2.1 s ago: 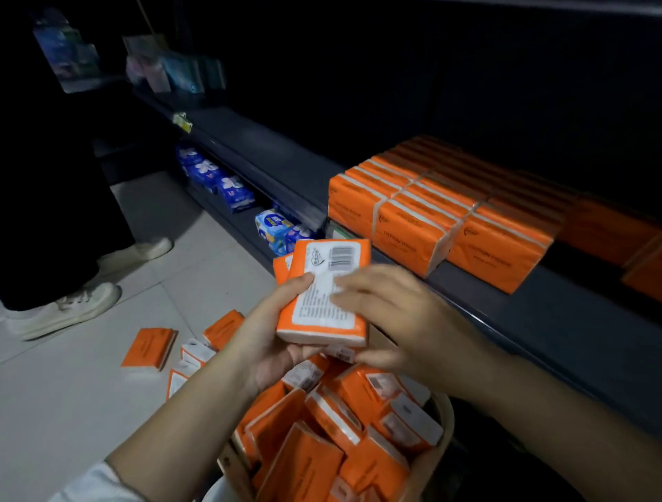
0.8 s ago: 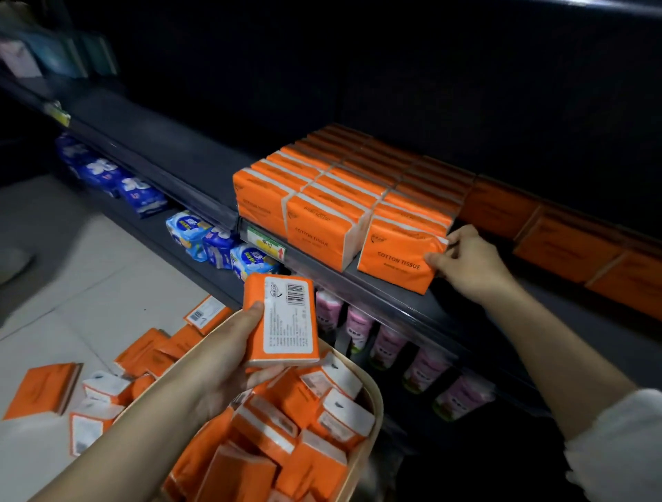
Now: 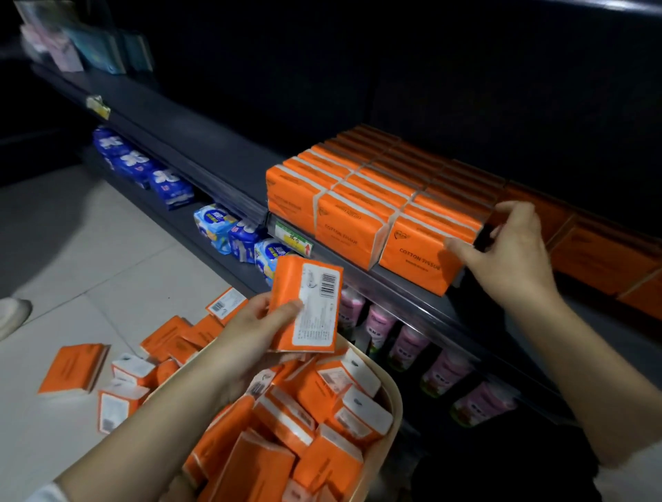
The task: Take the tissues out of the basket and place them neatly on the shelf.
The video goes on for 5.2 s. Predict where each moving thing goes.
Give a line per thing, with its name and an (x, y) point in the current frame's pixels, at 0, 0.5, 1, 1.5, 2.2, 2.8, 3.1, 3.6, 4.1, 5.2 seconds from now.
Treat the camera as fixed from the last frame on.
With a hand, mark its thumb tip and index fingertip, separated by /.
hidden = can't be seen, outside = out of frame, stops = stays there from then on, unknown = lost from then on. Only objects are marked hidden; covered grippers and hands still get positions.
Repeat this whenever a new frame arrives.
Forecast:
orange tissue pack: (307, 304) (321, 285) (325, 299) (408, 256) (406, 253) (410, 262) stops
orange tissue pack: hidden hidden hidden hidden hidden (221, 438) (221, 438) (228, 432) (163, 369) (195, 352)
orange tissue pack: (284, 418) (284, 418) (284, 418) (284, 418) (284, 418) (284, 418) (284, 418) (284, 418) (284, 418) (274, 371)
left hand: (303, 299)/(300, 297) (314, 323)/(316, 276) (305, 305)/(296, 268) (332, 345)/(316, 292) (314, 342)/(317, 308) (256, 371)/(255, 334) (194, 428)/(202, 386) (254, 458)/(246, 424) (160, 350)/(132, 336) (186, 322)/(169, 308)
right hand: (447, 241)/(494, 208) (350, 279)/(348, 268) (335, 298)/(338, 255) (413, 264)/(419, 223) (414, 256)/(419, 219) (365, 273)/(373, 227) (308, 325)/(303, 280) (310, 342)/(304, 298) (271, 395)/(282, 365) (290, 334)/(278, 343)

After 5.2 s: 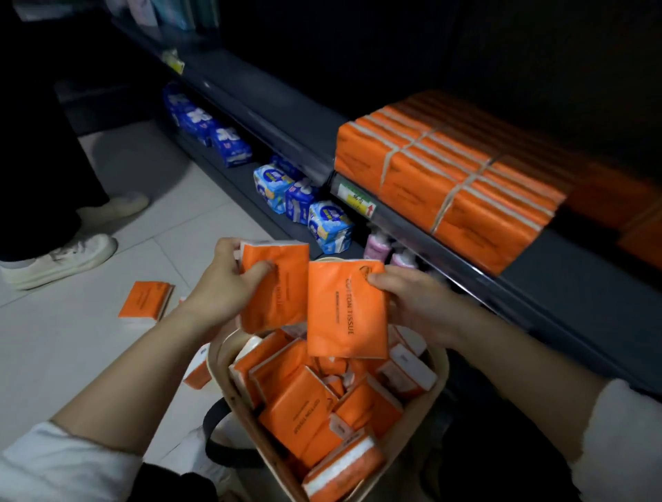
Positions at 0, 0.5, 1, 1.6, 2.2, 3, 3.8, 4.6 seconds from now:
orange tissue pack: (275, 286) (354, 274) (493, 292) (574, 209) (539, 212) (558, 207) outside (613, 221)
orange tissue pack: (348, 308) (421, 286) (573, 293) (630, 238) (600, 214) (632, 188) outside outside
left hand: (270, 257)/(255, 245) (406, 285)/(347, 231) (552, 294)/(470, 251) (580, 178)/(562, 181) (547, 172)/(513, 182) (568, 169)/(534, 178) outside (509, 249)/(504, 225)
right hand: (363, 278)/(351, 285) (435, 239)/(422, 238) (576, 301)/(605, 281) (637, 238)/outside (631, 222)/(623, 187) (635, 188)/(659, 157) outside (625, 236)/(632, 231)

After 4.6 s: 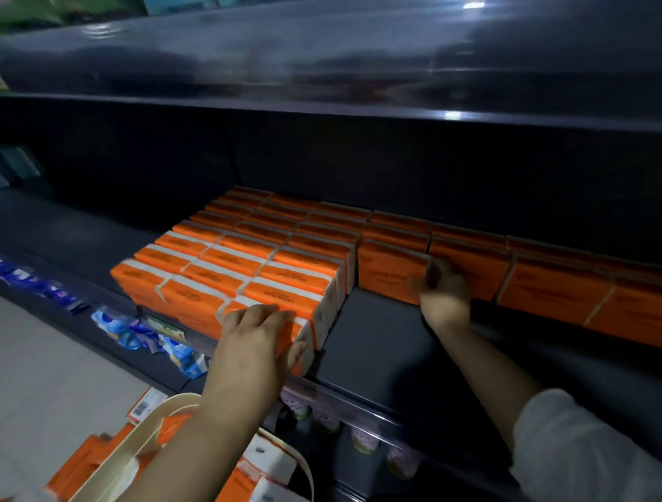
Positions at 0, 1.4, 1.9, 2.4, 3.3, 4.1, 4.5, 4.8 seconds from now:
orange tissue pack: hidden (259, 462) (259, 462) (254, 458) (158, 439) outside outside outside
orange tissue pack: hidden (188, 440) (188, 440) (188, 440) (188, 440) (184, 439) (193, 442) (170, 431)
left hand: (296, 347)/(286, 323) outside outside outside/(59, 483) (38, 499)/(46, 476) outside outside outside
right hand: (415, 280)/(418, 272) (195, 443)/(200, 411) (180, 480)/(186, 440) (243, 455)/(253, 423) (158, 441)/(154, 424) (190, 457)/(193, 411) (196, 449)/(202, 423) (167, 448)/(188, 424)

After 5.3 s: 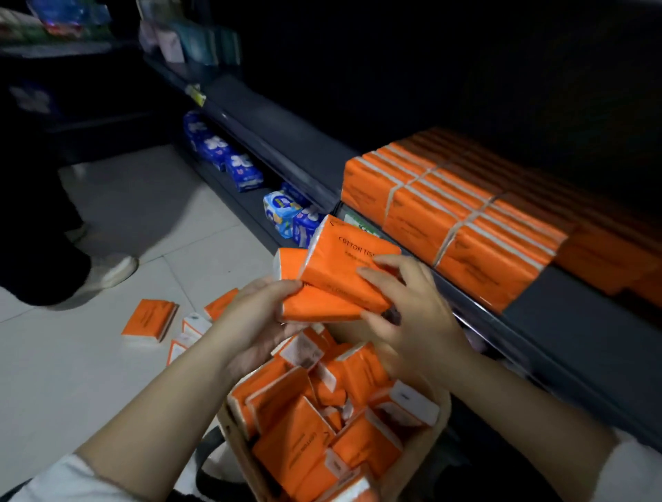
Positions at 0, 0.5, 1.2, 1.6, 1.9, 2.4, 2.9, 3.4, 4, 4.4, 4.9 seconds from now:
orange tissue pack: (310, 294) (334, 297) (447, 312) (469, 316) (471, 313) (467, 316) (483, 318) (495, 380) (560, 348) (617, 293) (586, 281)
orange tissue pack: (350, 263) (399, 294) (647, 305) (616, 282) (603, 264) (627, 267) outside outside outside outside hidden
left hand: (300, 286)/(306, 289) (340, 301)/(336, 273) (441, 309)/(445, 284) (463, 318)/(459, 290) (478, 313)/(454, 288) (453, 314)/(452, 288) (474, 322)/(468, 289) (521, 376)/(489, 302) (527, 374)/(512, 307) (459, 342)/(460, 321) (438, 348)/(433, 338)
right hand: (364, 311)/(357, 271) (394, 317)/(426, 232) (649, 316)/outside (620, 284)/(631, 257) (616, 269)/(625, 245) (635, 243)/outside (505, 319)/(505, 264) (497, 367)/(482, 299) (596, 355)/(611, 315) (642, 304)/outside (609, 286)/(641, 288)

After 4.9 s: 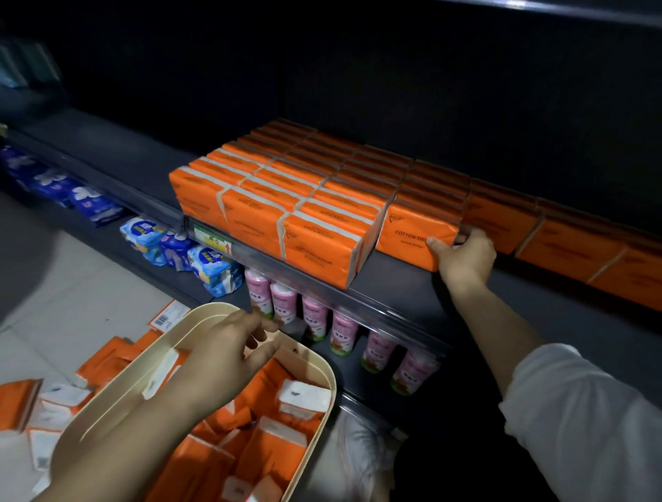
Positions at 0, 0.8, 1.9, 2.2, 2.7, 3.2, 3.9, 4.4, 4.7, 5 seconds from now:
orange tissue pack: (302, 404) (302, 404) (210, 386) (169, 359) (108, 374) (107, 362) (181, 322) (199, 302) (242, 318) (233, 324)
orange tissue pack: (192, 471) (192, 471) (192, 471) (192, 471) (188, 465) (184, 458) (184, 300) (229, 287) (277, 275) (273, 307)
left hand: (279, 344)/(278, 334) (155, 365)/(155, 351) (147, 397)/(143, 345) (127, 380)/(113, 359) (67, 395)/(47, 370) (71, 383)/(42, 361) (169, 331)/(174, 326) (199, 326)/(200, 301) (215, 320)/(196, 286) (214, 293)/(243, 292)
right hand: (430, 238)/(454, 233) (265, 336)/(268, 298) (201, 379)/(224, 364) (178, 374)/(183, 336) unknown

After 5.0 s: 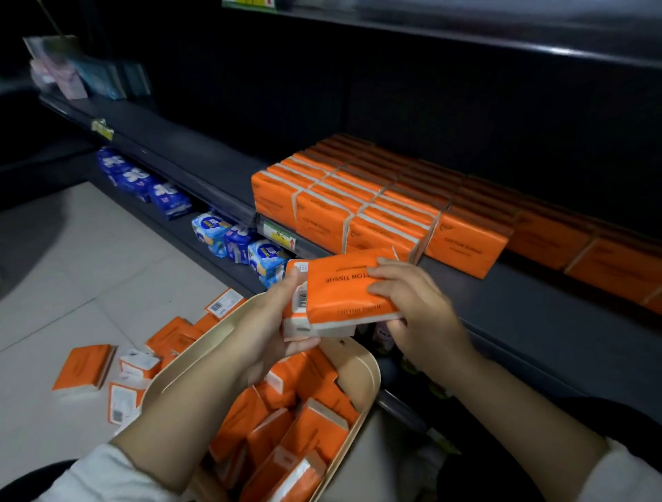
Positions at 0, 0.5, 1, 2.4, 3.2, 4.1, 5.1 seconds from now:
orange tissue pack: (302, 305) (296, 265) (352, 283) (360, 277) (357, 326) (463, 260) (460, 267)
orange tissue pack: (352, 287) (352, 281) (454, 265) (469, 249) (469, 249) (469, 249) hidden
left hand: (306, 270)/(320, 275) (321, 276)/(304, 259) (355, 295)/(345, 269) (328, 303)/(348, 266) (347, 305)/(342, 294) (351, 345)/(347, 330) (279, 341)/(271, 331)
right hand: (389, 310)/(370, 283) (392, 323)/(401, 263) (453, 278)/(462, 257) (393, 239)/(393, 259) (359, 304)/(355, 261) (472, 261)/(473, 240) (373, 268)/(369, 240)

